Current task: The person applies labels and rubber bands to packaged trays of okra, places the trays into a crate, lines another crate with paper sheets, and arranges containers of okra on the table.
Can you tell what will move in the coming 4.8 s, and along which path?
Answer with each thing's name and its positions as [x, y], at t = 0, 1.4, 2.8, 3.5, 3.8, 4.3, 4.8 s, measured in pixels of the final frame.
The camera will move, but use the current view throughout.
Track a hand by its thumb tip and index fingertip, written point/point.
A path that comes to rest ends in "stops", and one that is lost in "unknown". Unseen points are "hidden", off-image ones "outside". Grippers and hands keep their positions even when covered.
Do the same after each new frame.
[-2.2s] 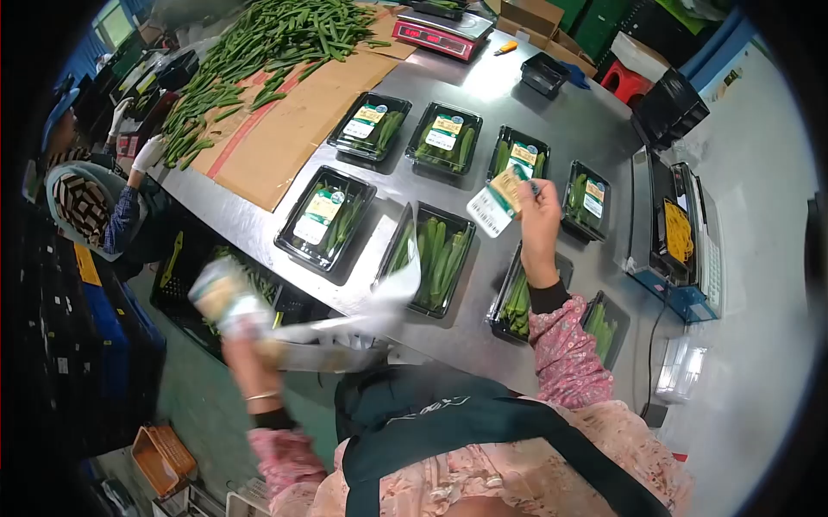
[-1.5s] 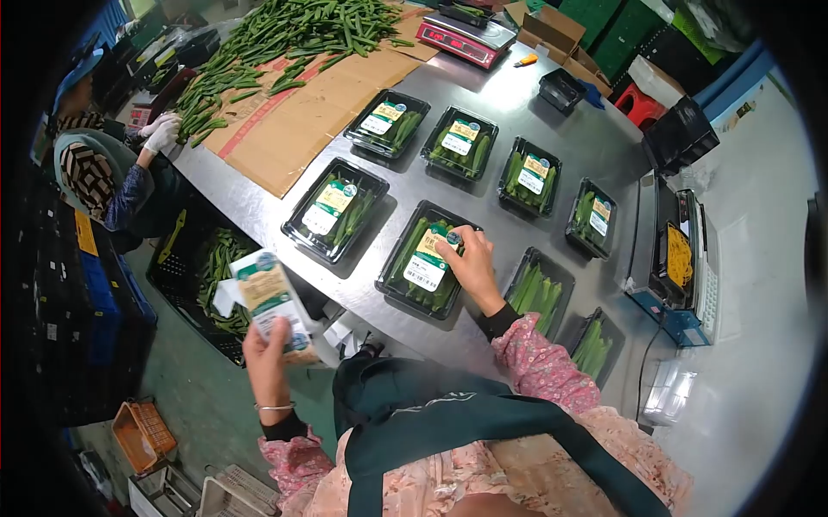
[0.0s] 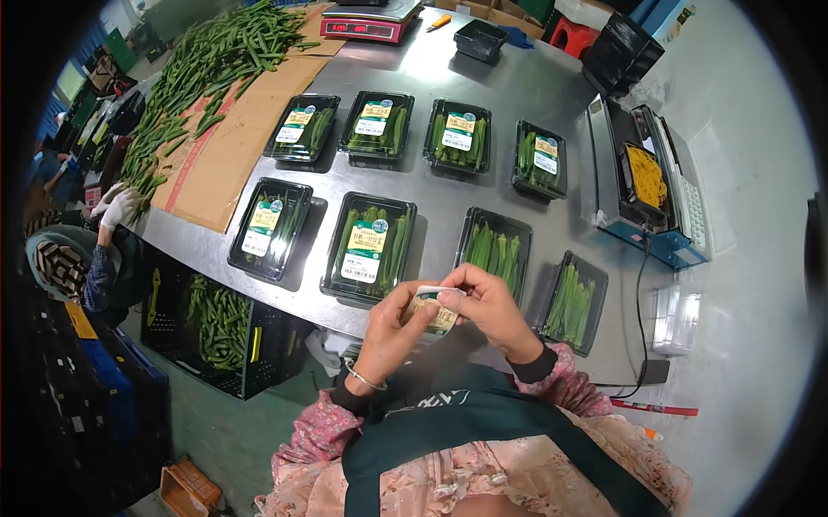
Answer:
strip of product labels: [433, 311] [406, 285] [519, 307] [497, 311] [488, 313] [497, 309] [393, 333]
green and white product label: [435, 310] [495, 265] stops
green and white product label: hidden hidden [518, 300] [579, 308] stops
left hand: [436, 302]/[431, 295] [403, 299]/[406, 295] [507, 320]/[495, 323] unknown
right hand: [443, 293]/[440, 292] [498, 256]/[510, 243] [559, 280]/[558, 279] [593, 284]/[597, 288] [589, 289]/[602, 277] [560, 292]/[558, 282] [402, 304]/[410, 302]

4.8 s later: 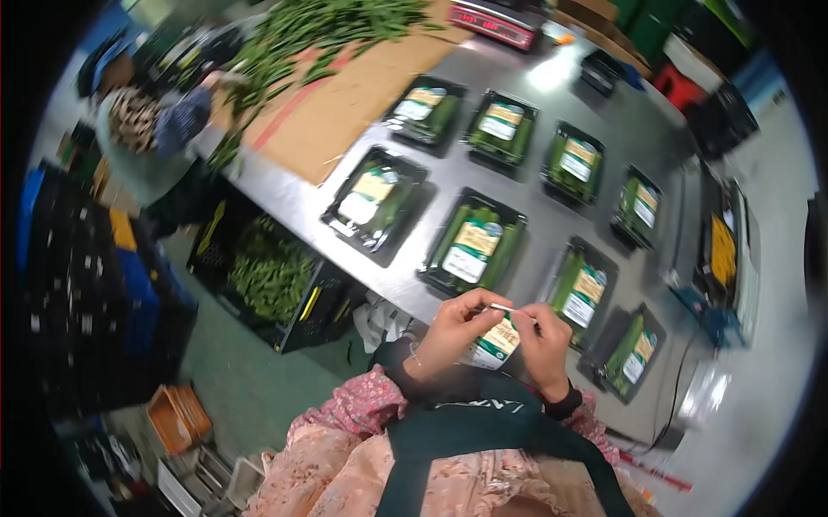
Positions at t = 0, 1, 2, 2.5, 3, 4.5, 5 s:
strip of product labels: [495, 340] [323, 305] hidden hidden hidden hidden hidden
sheet of small green stickers: [747, 291] [747, 291] [747, 291] [747, 292] [747, 294] [618, 317] [578, 314]
left hand: [500, 317]/[507, 306] [324, 288]/[322, 293] unknown
right hand: [512, 314]/[519, 315] [358, 293]/[366, 299] unknown

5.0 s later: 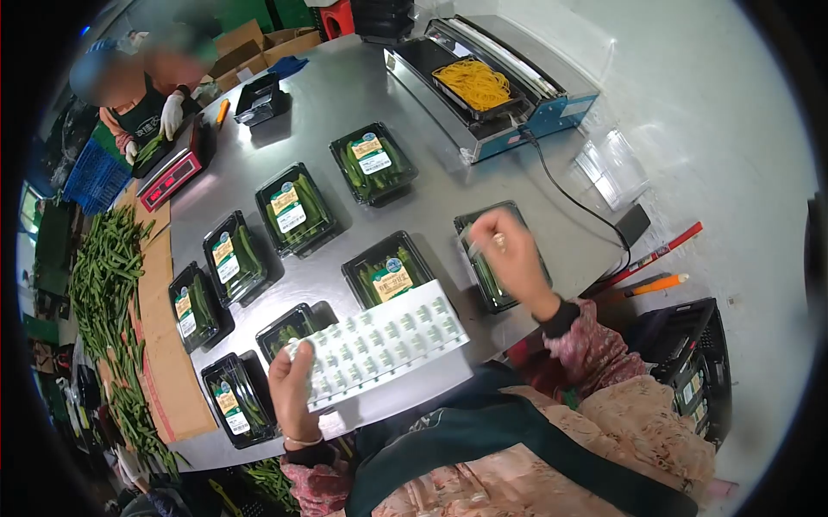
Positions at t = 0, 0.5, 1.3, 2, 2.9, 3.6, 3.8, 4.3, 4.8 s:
sheet of small green stickers: [380, 345] [367, 353] [332, 418] [302, 443] [259, 463] [237, 480] [239, 481] [237, 479] [262, 432]
left hand: [303, 346]/[312, 341] [290, 357]/[299, 353] [271, 418]/[278, 428] [265, 437]/[275, 446] [221, 464]/[229, 470] [214, 483]/[222, 489] [217, 486]/[225, 491] [215, 480]/[223, 479] [225, 425]/[238, 438]
right hand: [476, 239]/[476, 238] [490, 224]/[498, 226] [381, 260]/[384, 253] [298, 407]/[292, 399] [276, 347]/[286, 345] [206, 388]/[209, 383] [210, 387]/[210, 385] [204, 436]/[197, 422] [242, 413]/[238, 398]

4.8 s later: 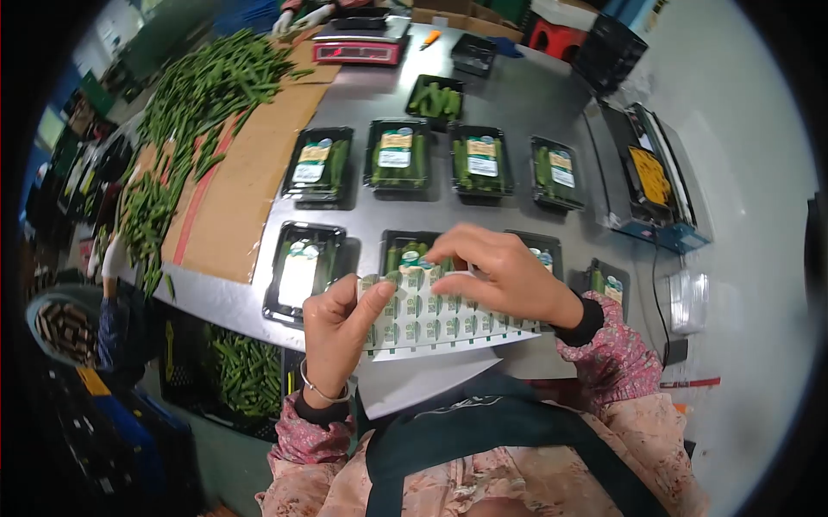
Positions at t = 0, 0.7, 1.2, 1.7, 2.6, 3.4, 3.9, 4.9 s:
sheet of small green stickers: [442, 318] [497, 271] [479, 258] [459, 227] [444, 219] [395, 256] [332, 266] [310, 261]
left hand: [387, 287]/[379, 310] [414, 249]/[425, 260] [397, 237]/[407, 248] [399, 234]/[397, 247] [395, 219]/[399, 227] [343, 249]/[352, 251] [283, 266]/[293, 260] [272, 271]/[281, 266]
right hand: [439, 286]/[443, 269] [572, 153]/[571, 159] [557, 149]/[559, 154] [494, 126]/[494, 124] [410, 174]/[405, 161] [387, 142]/[390, 144] [392, 123]/[400, 131] [315, 136]/[318, 131]

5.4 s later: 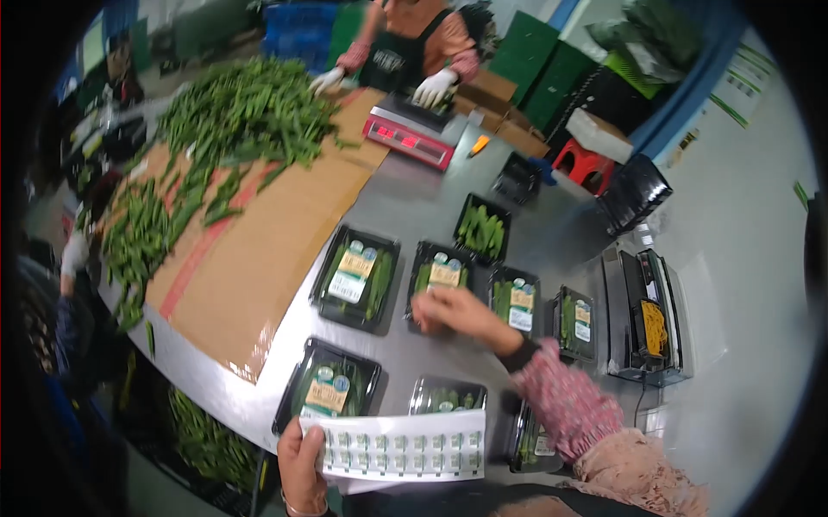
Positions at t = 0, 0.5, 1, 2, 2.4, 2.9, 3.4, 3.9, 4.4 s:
sheet of small green stickers: [397, 447] [535, 446] [613, 391] [689, 347] stops
yellow rubber band: hidden hidden hidden hidden hidden hidden [536, 500] [391, 464] hidden
left hand: [318, 432]/[322, 417] [515, 461]/[513, 449] unknown
right hand: [423, 305]/[416, 310] [596, 428]/[588, 425] [660, 413]/[656, 411] [697, 351]/[698, 353] [649, 333]/[653, 335] [665, 358]/[665, 359] [563, 500]/[551, 503] [379, 448]/[374, 426] [349, 422]/[352, 420]

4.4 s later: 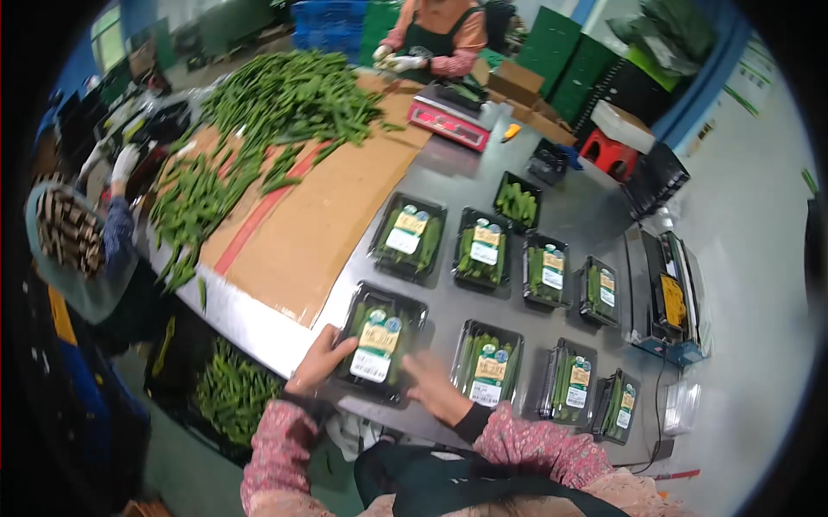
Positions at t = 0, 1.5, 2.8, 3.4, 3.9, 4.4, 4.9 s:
lidded black tray of okra: [379, 341] [653, 482] outside hidden hidden hidden hidden
yellow rubber band: hidden hidden hidden hidden hidden [687, 313] [575, 390]
left hand: [354, 340]/[347, 340] [655, 468]/[651, 462] [643, 476]/[638, 476] [505, 375]/[501, 377] [461, 369]/[445, 364] [470, 367]/[459, 369] [472, 367]/[458, 360]
right hand: [405, 356]/[404, 360] [650, 508]/[649, 494] outside [678, 408]/[678, 406] [679, 308]/[681, 310] [687, 311]/[685, 315] [572, 397]/[568, 370]

